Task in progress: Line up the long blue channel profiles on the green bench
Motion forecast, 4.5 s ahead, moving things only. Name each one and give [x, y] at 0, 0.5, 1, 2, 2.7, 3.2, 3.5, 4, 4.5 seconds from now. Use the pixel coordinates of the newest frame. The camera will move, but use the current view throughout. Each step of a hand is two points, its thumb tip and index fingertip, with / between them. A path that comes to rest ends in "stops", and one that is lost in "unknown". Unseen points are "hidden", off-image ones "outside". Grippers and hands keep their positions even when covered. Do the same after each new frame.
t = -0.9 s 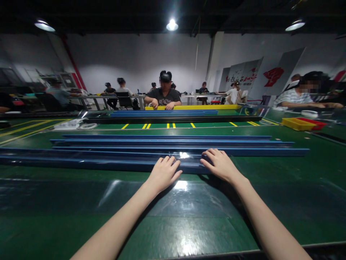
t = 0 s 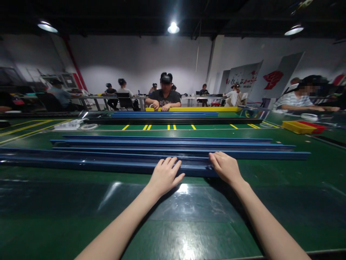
left hand: [183, 174]/[181, 163] [194, 180]/[197, 167] [197, 179]/[200, 167] [193, 173]/[189, 166] [196, 175]/[194, 168] [197, 177]/[199, 167] [195, 175]/[195, 168] [196, 176]/[197, 165] [197, 177]/[197, 166]
right hand: [210, 155]/[211, 162] [208, 156]/[210, 164] [212, 156]/[212, 164] [219, 159]/[216, 164] [219, 159]/[216, 163] [210, 164]/[209, 168] [223, 157]/[220, 161] [209, 164]/[209, 168] [225, 156]/[223, 156]

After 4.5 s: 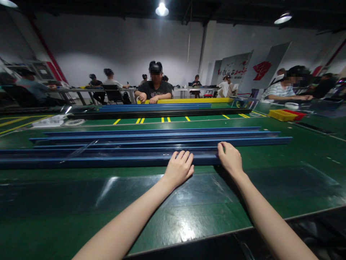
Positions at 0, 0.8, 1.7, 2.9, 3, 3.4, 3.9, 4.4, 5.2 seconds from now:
left hand: [193, 165]/[193, 155] [193, 165]/[193, 156] [193, 164]/[191, 157] [194, 167]/[196, 158] [196, 167]/[196, 159] [207, 164]/[203, 157] [202, 164]/[203, 155] [201, 163]/[200, 157] [202, 163]/[199, 160]
right hand: [219, 145]/[217, 145] [218, 148]/[217, 146] [220, 146]/[217, 146] [225, 146]/[222, 145] [225, 146]/[222, 145] [224, 147]/[220, 146] [224, 148]/[224, 147] [224, 149]/[224, 151] [223, 150]/[224, 155]

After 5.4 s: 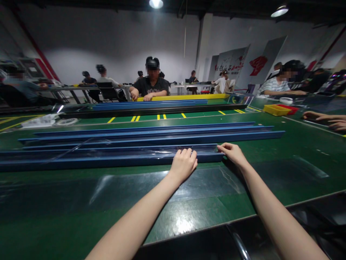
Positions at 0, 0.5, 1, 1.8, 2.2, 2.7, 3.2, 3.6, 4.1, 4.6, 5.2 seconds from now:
right hand: [217, 146]/[218, 150] [216, 148]/[218, 152] [217, 149]/[219, 153] [216, 149]/[219, 153] [216, 149]/[219, 153] [216, 149]/[219, 154] [216, 149]/[218, 153] [216, 149]/[218, 153] [220, 149]/[219, 152] [221, 150]/[216, 149] [223, 151]/[216, 149]

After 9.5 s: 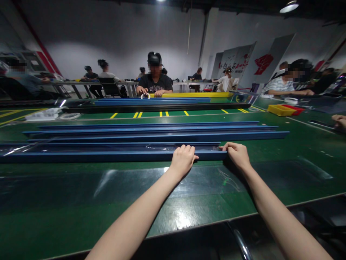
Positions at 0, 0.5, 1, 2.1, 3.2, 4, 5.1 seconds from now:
long blue channel profile: [111, 154] [110, 154] [111, 154] [110, 154] [107, 154] [104, 154] [104, 154]
left hand: [197, 157]/[192, 155] [197, 158]/[192, 155] [197, 158]/[192, 155] [197, 157]/[191, 155] [197, 159]/[192, 153] [180, 160]/[173, 154] [170, 160]/[168, 156]
right hand: [228, 149]/[223, 152] [228, 148]/[222, 151] [221, 147]/[219, 151] [227, 146]/[224, 149] [212, 148]/[215, 152] [201, 144]/[204, 151] [203, 144]/[206, 152]

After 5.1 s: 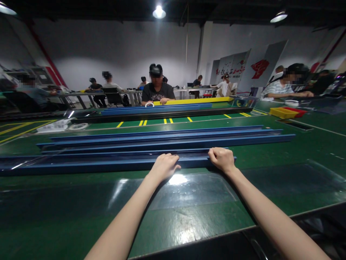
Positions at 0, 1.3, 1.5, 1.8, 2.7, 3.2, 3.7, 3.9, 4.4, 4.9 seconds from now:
long blue channel profile: [115, 163] [116, 163] [120, 163] [126, 164] [127, 163] [128, 163] [128, 163] [128, 163] [131, 163] [132, 163]
right hand: [211, 150]/[213, 158] [213, 149]/[216, 158] [216, 150]/[221, 158] [225, 150]/[230, 158] [219, 151]/[223, 158] [197, 152]/[201, 157] [199, 151]/[201, 158] [199, 151]/[203, 158] [205, 151]/[209, 160] [204, 151]/[208, 160]

